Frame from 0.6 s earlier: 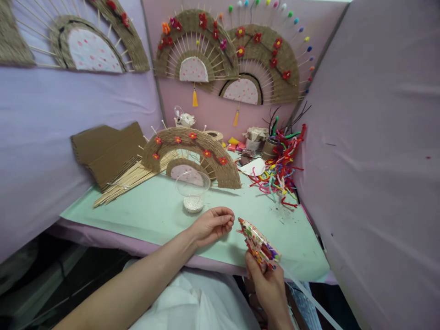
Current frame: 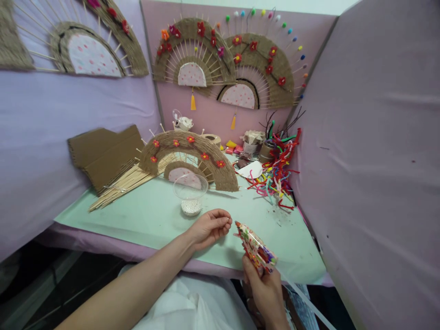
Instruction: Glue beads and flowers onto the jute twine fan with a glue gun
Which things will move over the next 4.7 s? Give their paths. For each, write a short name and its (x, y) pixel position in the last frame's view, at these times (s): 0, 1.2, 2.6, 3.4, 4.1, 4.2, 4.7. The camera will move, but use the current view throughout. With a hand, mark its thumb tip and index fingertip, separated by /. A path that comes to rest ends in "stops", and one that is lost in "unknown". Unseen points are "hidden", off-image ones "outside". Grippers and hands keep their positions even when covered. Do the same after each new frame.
colorful patterned glue gun: (255, 248) (249, 251) (241, 243) (244, 244) (245, 248) stops
left hand: (229, 220)/(228, 217) (227, 218)/(226, 222) (224, 212)/(227, 218) (224, 214)/(225, 215) (226, 218)/(224, 217) stops
right hand: (244, 256)/(240, 262) (238, 258)/(236, 255) (231, 252)/(228, 248) (233, 252)/(231, 251) (234, 255)/(233, 251) (234, 256)/(233, 253) (234, 258)/(231, 258)

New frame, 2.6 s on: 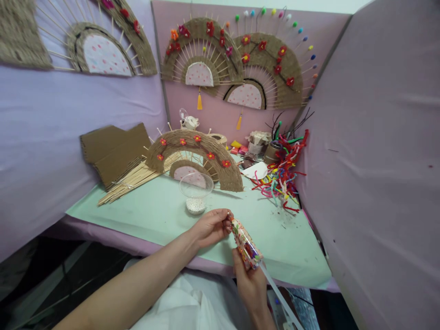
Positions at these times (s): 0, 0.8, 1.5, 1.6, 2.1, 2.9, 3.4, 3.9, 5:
right hand: (235, 251)/(232, 247) (237, 251)/(235, 250) (238, 254)/(236, 251) (238, 255)/(236, 252) (238, 257)/(235, 257) (235, 260)/(233, 258) (235, 258)/(233, 255) (234, 259)/(233, 257) (235, 259)/(230, 258)

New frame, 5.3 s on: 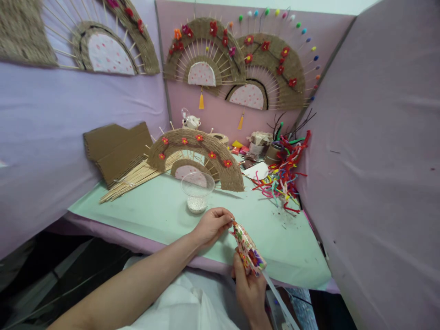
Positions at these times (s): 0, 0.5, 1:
colorful patterned glue gun: (247, 248) (247, 247) (283, 258)
right hand: (236, 258)/(229, 259) (236, 257)/(231, 255) (265, 256)/(258, 268)

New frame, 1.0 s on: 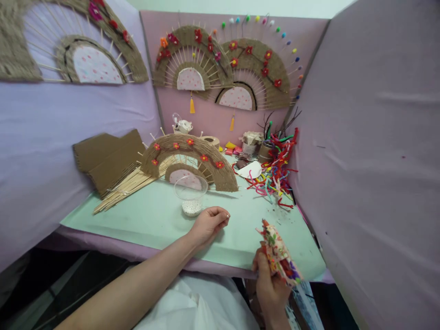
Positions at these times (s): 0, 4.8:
colorful patterned glue gun: (278, 253) (278, 230)
left hand: (230, 212)/(228, 216) (279, 171)/(285, 173)
right hand: (261, 253)/(255, 265) (272, 236)/(275, 231)

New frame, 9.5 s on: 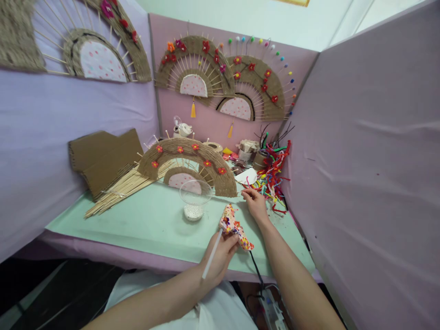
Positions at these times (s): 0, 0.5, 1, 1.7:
right hand: (242, 191)/(242, 187) (241, 191)/(242, 187) (241, 191)/(242, 187) (258, 201)/(257, 195)

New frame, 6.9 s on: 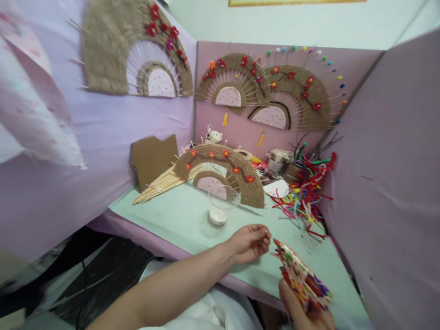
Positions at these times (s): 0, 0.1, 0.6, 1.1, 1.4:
colorful patterned glue gun: (301, 277) (297, 274) (292, 269) stops
right hand: (279, 279)/(279, 270) (280, 277)/(280, 267) (278, 271)/(274, 261) stops

